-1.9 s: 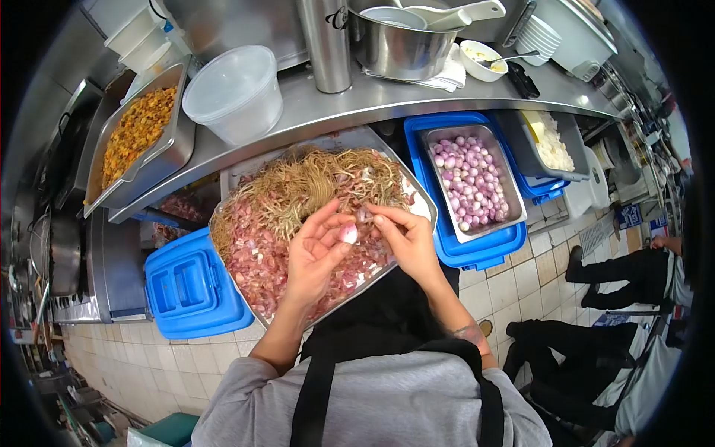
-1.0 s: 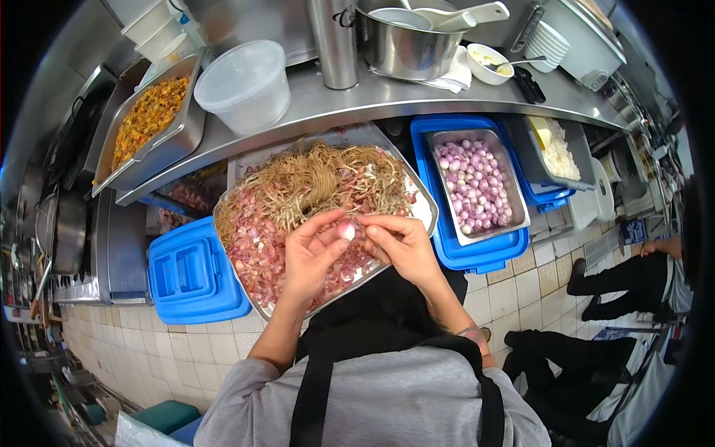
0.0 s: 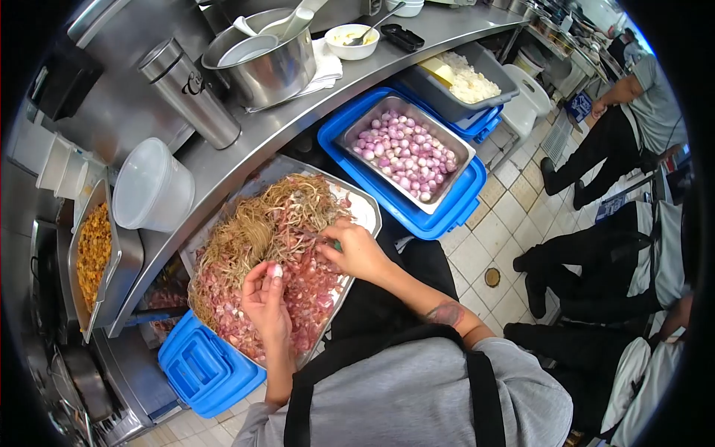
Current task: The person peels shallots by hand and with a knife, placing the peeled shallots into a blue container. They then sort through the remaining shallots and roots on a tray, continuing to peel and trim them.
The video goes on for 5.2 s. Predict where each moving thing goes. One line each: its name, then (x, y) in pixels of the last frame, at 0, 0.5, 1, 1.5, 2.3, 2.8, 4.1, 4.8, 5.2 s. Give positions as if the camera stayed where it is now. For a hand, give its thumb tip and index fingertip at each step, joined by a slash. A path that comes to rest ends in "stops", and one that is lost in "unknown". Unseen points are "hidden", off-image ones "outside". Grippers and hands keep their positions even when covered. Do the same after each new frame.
small shallot: (275, 270) (268, 273) (276, 291) (278, 295) (290, 286) (287, 281) (278, 287) (283, 292) (280, 294)
green-handled paring knife: (333, 244) (283, 277) (293, 296) (296, 300) (312, 281) (302, 254) (294, 294) (306, 289) (296, 283)
left hand: (278, 278)/(265, 264) (272, 282)/(259, 264) (288, 298)/(271, 281) (290, 302)/(274, 285) (297, 292)/(279, 274) (289, 290)/(276, 267) (285, 296)/(271, 277) (289, 300)/(274, 281) (290, 306)/(272, 283)
right hand: (324, 250)/(325, 238) (298, 276)/(282, 263) (305, 301)/(286, 287) (305, 301)/(289, 292) (312, 273)/(296, 275) (307, 254)/(298, 243) (300, 296)/(282, 277) (302, 286)/(286, 280) (304, 284)/(289, 270)

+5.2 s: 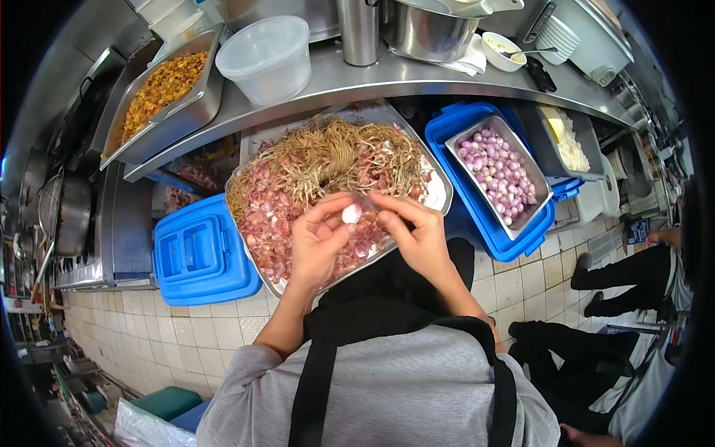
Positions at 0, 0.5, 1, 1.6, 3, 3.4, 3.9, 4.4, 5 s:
small shallot: (352, 213) (357, 218) (481, 175) hidden hidden hidden hidden hidden hidden
green-handled paring knife: (378, 210) (383, 220) (404, 209) (421, 199) (413, 198) (403, 194) (356, 205) (358, 201) (357, 196)
bunch of shallots with dried stalks: (341, 156) (341, 156) (341, 156) (352, 160) (378, 152) (370, 150) stops
left hand: (354, 229)/(351, 198) (361, 232)/(356, 203) (477, 211)/(478, 165) (310, 158)/(321, 140) (381, 125)/(377, 109) (348, 192)/(345, 186) (344, 207)/(339, 198) (349, 205)/(340, 199) (353, 209)/(346, 200)
right hand: (384, 215)/(377, 195) (383, 217)/(369, 204) (404, 214)/(406, 203) (417, 200)/(420, 187) (409, 199)/(408, 191) (400, 196)/(395, 190) (359, 208)/(355, 198) (356, 205)/(357, 195) (361, 194)/(358, 199)

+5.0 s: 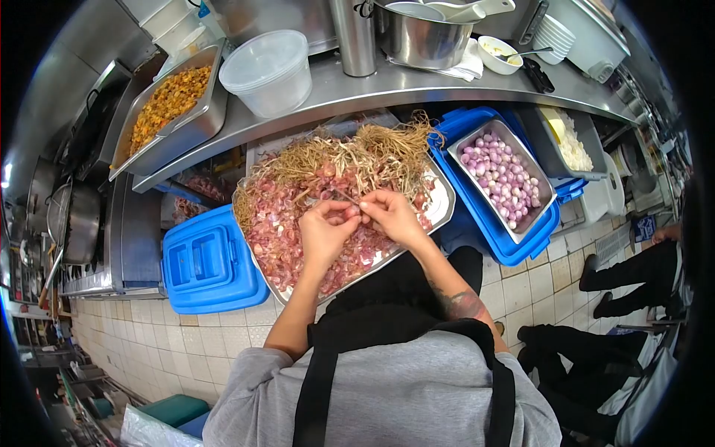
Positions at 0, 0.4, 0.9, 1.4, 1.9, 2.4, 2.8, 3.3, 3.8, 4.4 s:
green-handled paring knife: (360, 205) (372, 201) (362, 222) (366, 223) (381, 232) (367, 228) (378, 224) (371, 232) (375, 226) (379, 227)
small shallot: (349, 212) (338, 199) (346, 209) (356, 228) (358, 215) (352, 216) (356, 225) (350, 219) (353, 222) (357, 223)
left hand: (356, 217)/(349, 209) (331, 208)/(329, 186) (349, 222)/(331, 205) (366, 240)/(344, 227) (361, 222)/(356, 196) (354, 227)/(348, 201) (361, 235)/(355, 207) (355, 231)/(346, 207) (359, 232)/(348, 208) (360, 235)/(352, 208)
right hand: (364, 203)/(361, 207) (375, 203)/(368, 188) (366, 229)/(362, 201) (373, 231)/(369, 219) (382, 220)/(374, 219) (373, 233)/(368, 210) (379, 226)/(367, 211) (371, 236)/(367, 207) (379, 229)/(366, 211) (382, 230)/(368, 213)

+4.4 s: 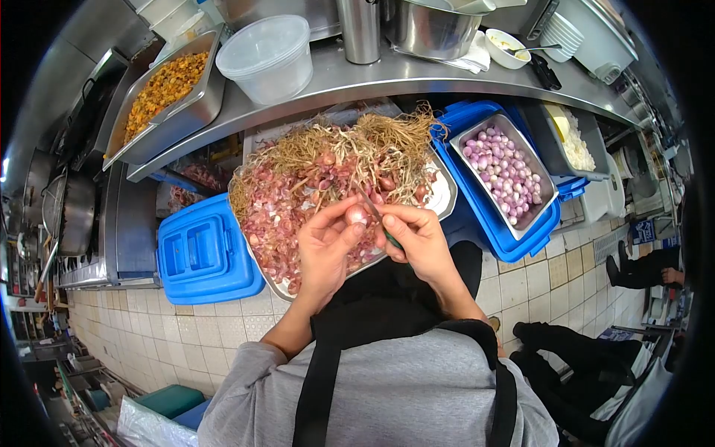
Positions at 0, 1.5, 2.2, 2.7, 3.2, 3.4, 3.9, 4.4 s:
green-handled paring knife: (380, 220) (370, 224) (371, 226) (379, 212) (369, 226) (365, 225) (364, 226) (376, 218)
left hand: (360, 229)/(352, 200) (355, 228)/(348, 198) (351, 224)/(344, 197) (355, 226)/(346, 195) (349, 224)/(343, 198) (350, 229)/(344, 202) (352, 231)/(346, 206) (345, 221)/(338, 195)
right hand: (383, 223)/(368, 206) (377, 228)/(365, 211) (372, 231)/(365, 204) (384, 210)/(370, 197) (370, 233)/(363, 204) (371, 233)/(363, 212) (372, 229)/(363, 207) (375, 221)/(366, 199)

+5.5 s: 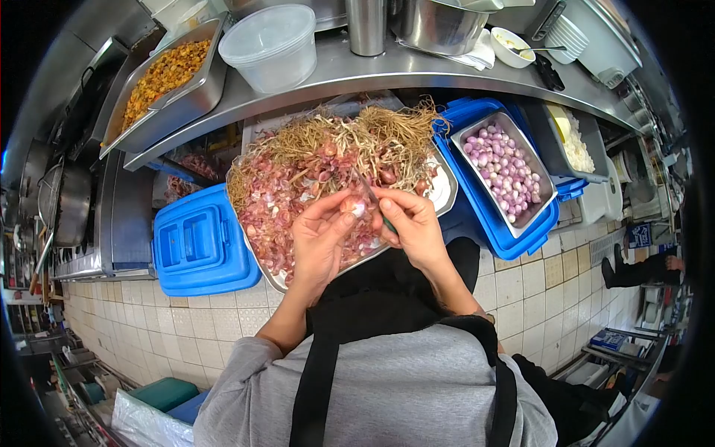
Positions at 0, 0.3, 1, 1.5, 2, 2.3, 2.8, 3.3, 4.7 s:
green-handled paring knife: (378, 206) (380, 198) (382, 198) (365, 220) (367, 219) (381, 213) (367, 219) (372, 219) (377, 204)
small shallot: (353, 207) (332, 196) (336, 195) (337, 205) (347, 214) (353, 213) (344, 208) (350, 212) (344, 208)
left hand: (349, 218)/(344, 192) (326, 202)/(328, 176) (327, 201)/(336, 182) (342, 212)/(340, 184) (353, 219)/(355, 190) (353, 221)/(347, 183) (344, 215)/(340, 192) (347, 220)/(344, 197) (344, 217)/(344, 190)
right hand: (383, 203)/(369, 192) (380, 201)/(374, 182) (383, 199)/(375, 182) (365, 224)/(355, 197) (370, 226)/(359, 203) (384, 208)/(368, 197) (369, 225)/(358, 200) (375, 220)/(361, 204) (377, 209)/(370, 189)

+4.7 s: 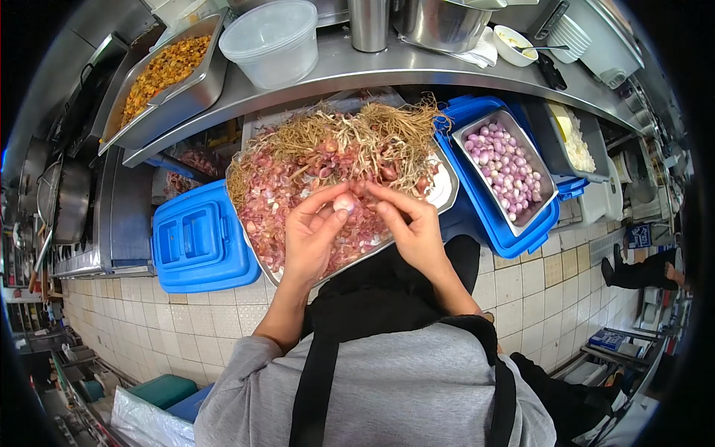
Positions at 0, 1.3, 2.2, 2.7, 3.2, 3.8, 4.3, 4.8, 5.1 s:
green-handled paring knife: (379, 201) (366, 210) (382, 198) (368, 220) (381, 196) (376, 217) (367, 219) (380, 204) (380, 206)
right hand: (378, 206)/(371, 186) (370, 217)/(362, 196) (388, 197)/(373, 184) (372, 227)/(363, 204) (384, 203)/(377, 185) (376, 219)/(365, 198) (371, 227)/(363, 202) (387, 203)/(374, 188) (378, 216)/(372, 193)

